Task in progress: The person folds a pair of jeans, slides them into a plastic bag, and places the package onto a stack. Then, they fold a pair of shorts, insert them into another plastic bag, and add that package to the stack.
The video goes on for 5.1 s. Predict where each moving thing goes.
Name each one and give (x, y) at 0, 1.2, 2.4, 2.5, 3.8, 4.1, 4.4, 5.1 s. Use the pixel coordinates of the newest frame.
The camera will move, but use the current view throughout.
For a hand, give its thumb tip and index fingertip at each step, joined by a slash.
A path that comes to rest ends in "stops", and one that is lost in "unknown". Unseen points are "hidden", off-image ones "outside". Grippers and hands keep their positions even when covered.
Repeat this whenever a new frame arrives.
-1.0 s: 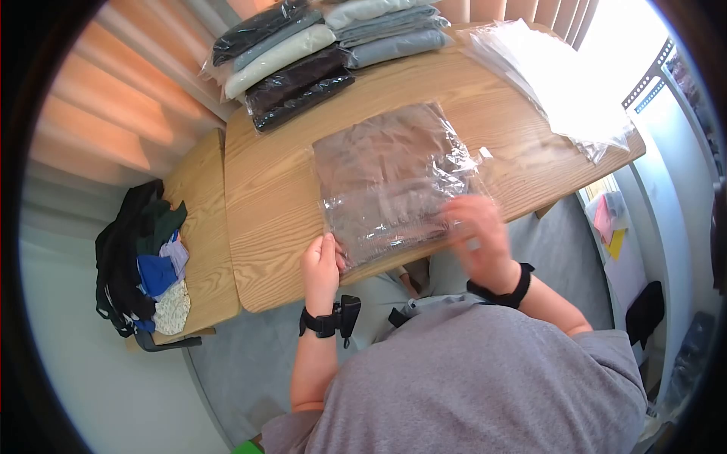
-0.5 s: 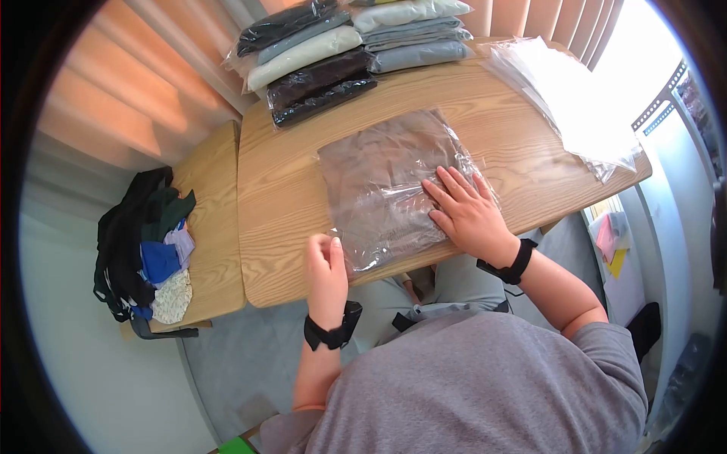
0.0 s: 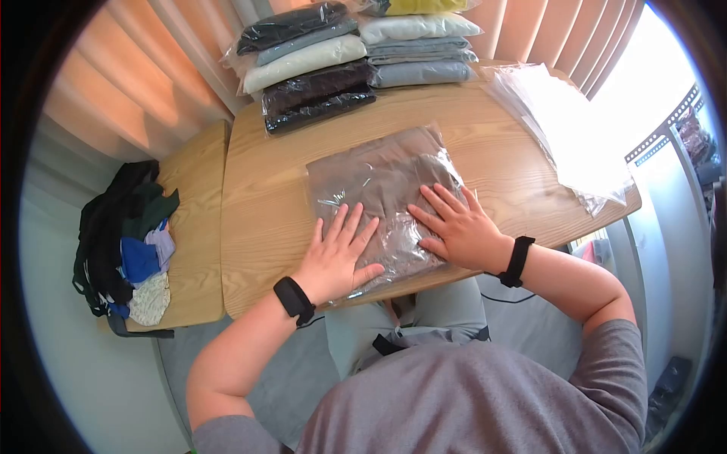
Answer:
brown shorts in a clear plastic bag: (387, 207) (388, 212) (398, 217) (399, 217) (391, 214) (394, 213) (392, 209) (395, 215)
left hand: (381, 271)/(372, 219) (334, 286)/(322, 272) (330, 266)/(335, 278) (324, 265)/(318, 264) (380, 262)/(386, 213) unknown
right hand: (425, 242)/(416, 207) (488, 235)/(490, 223) (412, 270)/(402, 245) (412, 270)/(402, 244) (435, 253)/(410, 230) (436, 239)/(407, 215) (433, 239)/(406, 215) (466, 262)/(454, 234)

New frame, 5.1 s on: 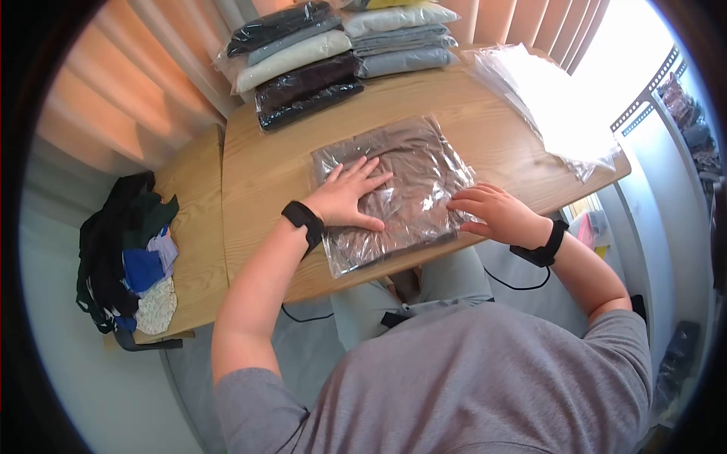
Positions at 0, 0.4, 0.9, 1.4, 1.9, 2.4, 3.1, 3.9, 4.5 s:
brown shorts in a clear plastic bag: (393, 191) (389, 190) (394, 186) (379, 156) (383, 194) (381, 196) (379, 201) (273, 12) (278, 3)
left hand: (379, 234)/(387, 174) (362, 261)/(363, 226) (347, 259)/(347, 230) (254, 145)/(274, 156) (299, 172)/(303, 181) (319, 195)/(312, 202) (320, 205)/(313, 188) (186, 23)/(181, 20) (238, 29)/(238, 15)
right hand: (465, 230)/(451, 204) (464, 239)/(453, 203) (480, 228)/(469, 202) (493, 121)/(484, 134) (434, 130)/(435, 140) (428, 159)/(433, 166) (439, 171)/(436, 169) outside outside

